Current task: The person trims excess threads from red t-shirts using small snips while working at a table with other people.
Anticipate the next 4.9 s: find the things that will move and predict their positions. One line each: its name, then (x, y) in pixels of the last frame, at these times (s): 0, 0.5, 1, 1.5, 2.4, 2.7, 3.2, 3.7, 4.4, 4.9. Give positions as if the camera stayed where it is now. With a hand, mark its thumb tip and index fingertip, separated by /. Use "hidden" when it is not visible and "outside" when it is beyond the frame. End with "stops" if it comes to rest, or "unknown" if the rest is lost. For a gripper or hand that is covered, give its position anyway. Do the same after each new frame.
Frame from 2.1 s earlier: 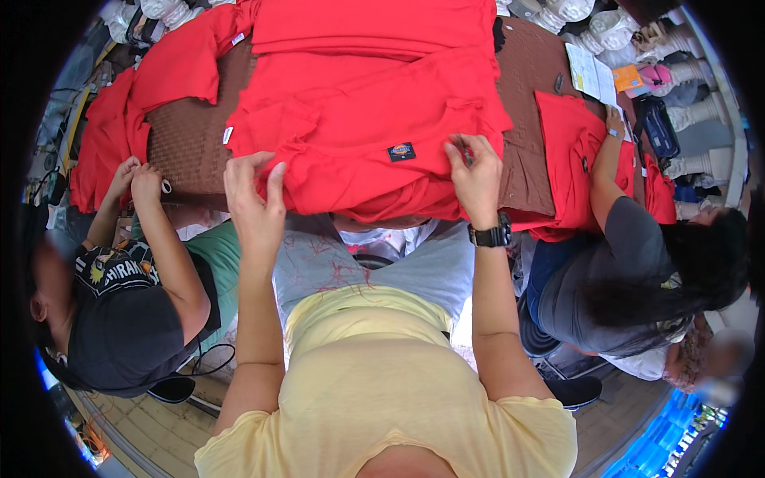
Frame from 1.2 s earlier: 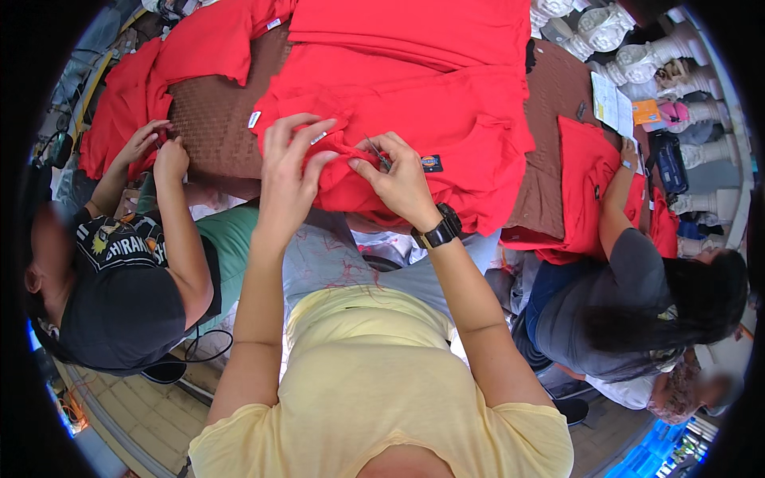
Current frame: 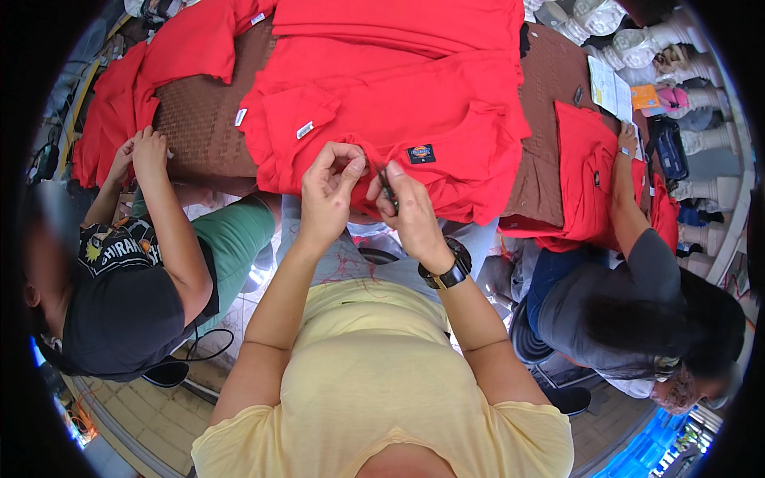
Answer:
red t-shirt: (388, 137) (389, 138) (387, 144) (380, 142) (379, 143) (389, 143) (403, 118) (419, 134) (420, 123) (414, 130)
small dark thread snips: (388, 190) (384, 188) (425, 164) (428, 141) (483, 135) (496, 132) (560, 106) (586, 113) (411, 139) (385, 171)
left hand: (361, 159)/(359, 158) (370, 171)/(370, 172) (332, 194)/(314, 173) (274, 172)/(286, 175) (318, 274)/(312, 269) (327, 159)/(306, 120) (299, 59)/(283, 49) (338, 117)/(328, 109) (366, 140)/(362, 130) (362, 147)/(363, 145)
right hand: (392, 166)/(377, 202) (386, 160)/(377, 194) (401, 160)/(403, 157) (402, 140)/(399, 139) (463, 127)/(460, 126) (480, 121)/(477, 119) (548, 91)/(543, 90) (574, 89)/(574, 96) (382, 140)/(381, 132) (391, 156)/(378, 188)

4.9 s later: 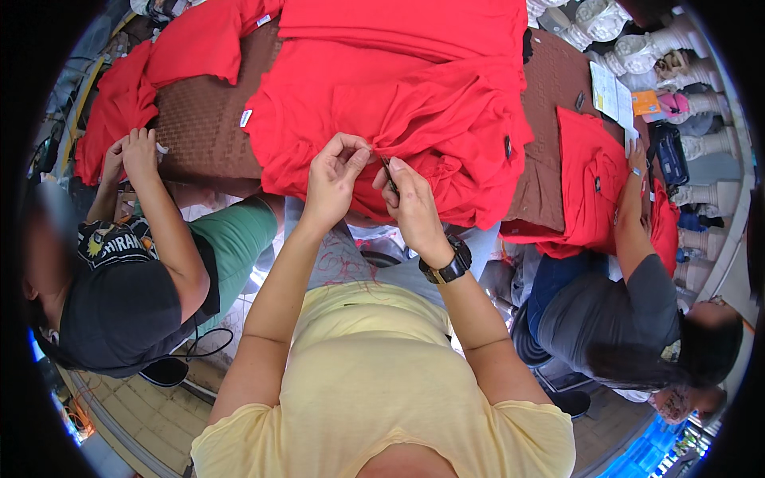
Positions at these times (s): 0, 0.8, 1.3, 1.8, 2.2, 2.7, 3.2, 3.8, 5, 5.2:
red t-shirt: (418, 134) (418, 138) (410, 134) (417, 131) (417, 132) (416, 137) (415, 135) (409, 143) (402, 134) (402, 134)
small dark thread snips: (390, 174) (392, 183) (413, 169) (415, 161) (429, 173) (397, 181) (420, 176) (427, 194) (450, 169) (438, 168)
left hand: (367, 150)/(367, 149) (375, 160)/(377, 161) (368, 171)/(360, 143) (376, 140)/(377, 137) (374, 146)/(375, 151) (380, 161)/(378, 164) (366, 170)/(355, 149) (353, 189)/(347, 188) (300, 133)/(302, 130) (299, 146)/(295, 122)
right hand: (395, 160)/(382, 191) (389, 154)/(386, 186) (387, 168)/(396, 151) (392, 158)/(396, 147) (408, 149)/(410, 157) (400, 150)/(392, 181) (393, 171)/(401, 156) (402, 181)/(410, 182) (418, 166)/(427, 164) (416, 180)/(418, 164)

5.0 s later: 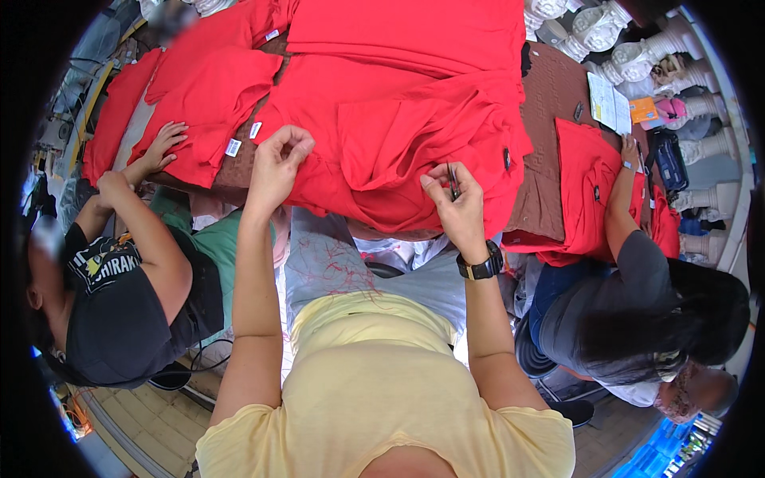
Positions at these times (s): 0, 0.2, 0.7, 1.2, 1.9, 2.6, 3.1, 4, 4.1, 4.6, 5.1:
red t-shirt: (406, 149) (406, 149) (432, 134) (433, 131) (414, 141) (418, 142) (407, 153) (416, 149) (427, 150) (406, 145) (406, 145)
small dark thread snips: (453, 183) (441, 182) (424, 167) (415, 166) (424, 149) (524, 131) (428, 213) (468, 177) (492, 176) (494, 142) (497, 155)
left hand: (309, 147)/(310, 144) (308, 159)/(304, 136) (401, 170)/(396, 149) (381, 114)/(373, 85) (379, 124)/(377, 88) (343, 85)/(344, 50) (402, 154)/(395, 128) (402, 125)/(395, 110) (361, 147)/(346, 121) (291, 315)/(290, 310) (288, 305)/(295, 298)
right hand: (422, 180)/(431, 178) (420, 193)/(422, 178) (414, 166)/(416, 152) (398, 151)/(400, 142) (398, 137)/(406, 121) (502, 123)/(512, 121) (406, 224)/(417, 202) (447, 166)/(454, 152) (476, 164)/(487, 156) (487, 148)/(503, 133) (487, 191)/(509, 172)

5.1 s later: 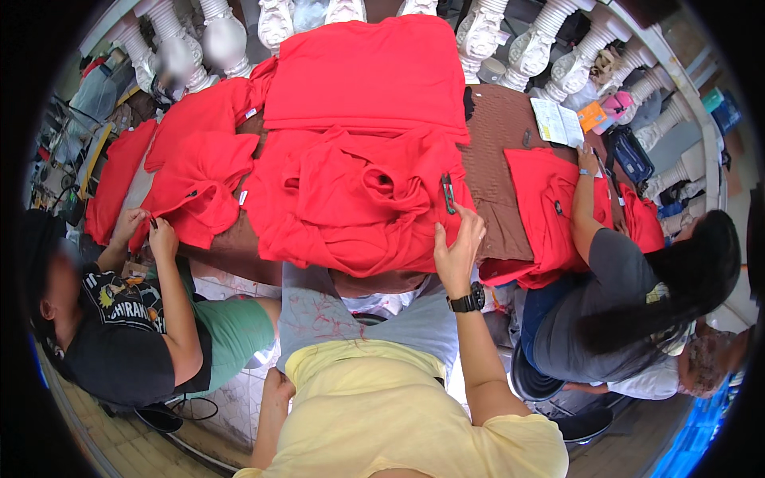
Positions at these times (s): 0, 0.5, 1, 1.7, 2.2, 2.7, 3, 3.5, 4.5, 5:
black coin purse: hidden hidden hidden hidden hidden (278, 371) (278, 374) (254, 342) (256, 346) (251, 331)
left hand: (283, 359)/(288, 353) (285, 358)/(291, 349) (282, 352)/(288, 343) (278, 341)/(284, 334) (279, 353)/(284, 345) (278, 364)/(281, 365) (268, 368)/(273, 369) (233, 353)/(243, 351) (264, 355)/(240, 331) (251, 346)/(239, 333)
right hand: (442, 226)/(457, 204) (365, 296)/(362, 281) (296, 338)/(288, 332) (289, 337)/(291, 334) (289, 336)/(285, 329) (293, 339)/(286, 331) (285, 345)/(278, 336) (268, 346)/(260, 337) (262, 340)/(252, 332) (246, 312)/(244, 309)

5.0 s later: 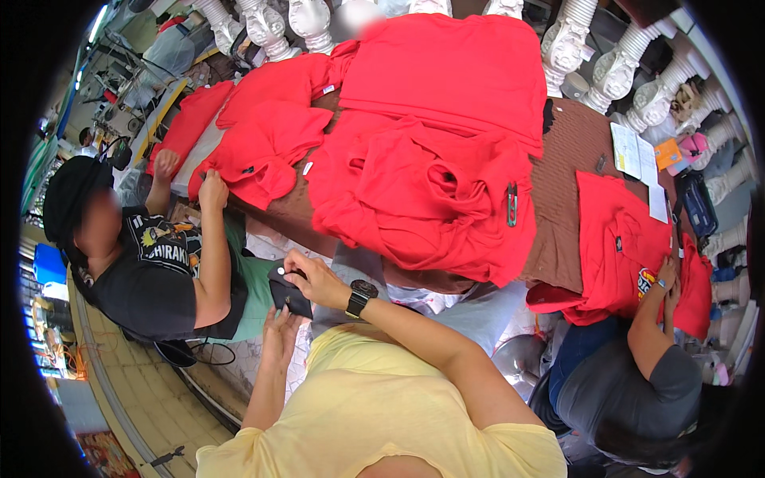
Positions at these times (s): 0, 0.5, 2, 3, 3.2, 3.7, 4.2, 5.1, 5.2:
black coin purse: (289, 294) (266, 293) (289, 295) (298, 270) (309, 269) (302, 267) (309, 263) (318, 280) (315, 281)
left hand: (285, 308)/(278, 293) (276, 313)/(248, 284) (291, 317)/(276, 293) (300, 290)/(287, 263) (311, 290)/(299, 262) (303, 286)/(294, 262) (305, 281)/(301, 257) (318, 283)/(303, 261) (316, 283)/(303, 264)
right hand: (289, 275)/(288, 272) (281, 282)/(269, 278) (297, 309)/(299, 300) (308, 290)/(312, 276) (313, 284)/(320, 272) (307, 282)/(310, 279) (308, 271)/(313, 268) (329, 273)/(336, 269) (324, 281)/(328, 278)

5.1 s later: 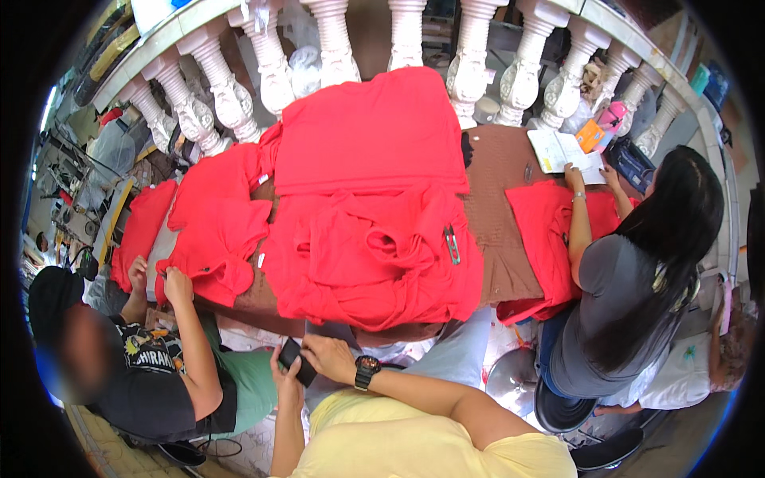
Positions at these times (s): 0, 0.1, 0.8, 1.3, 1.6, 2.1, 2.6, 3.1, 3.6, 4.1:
black coin purse: (296, 361) (294, 363) (294, 376) (308, 429) (313, 435) (307, 418) (308, 419) (314, 421) (309, 421) hidden
coin: hidden hidden hidden hidden (407, 349) (437, 301) (514, 275) (505, 272) stops
left hand: (298, 364)/(278, 346) (296, 364)/(278, 349) (291, 370)/(282, 357) (316, 417)/(311, 416) (313, 416)/(312, 405) (318, 413)/(315, 405) (320, 415)/(316, 410) (327, 417)/(323, 407) (309, 413)/(316, 408) (316, 416)/(315, 410)
right hand: (305, 352)/(310, 347) (303, 360)/(305, 357) (303, 372)/(304, 364) (382, 366)/(380, 362) (392, 353)/(391, 353) (440, 302)/(433, 288) (505, 274)/(512, 261) (502, 268)/(505, 262) (321, 418)/(303, 412) (322, 419)/(313, 413)

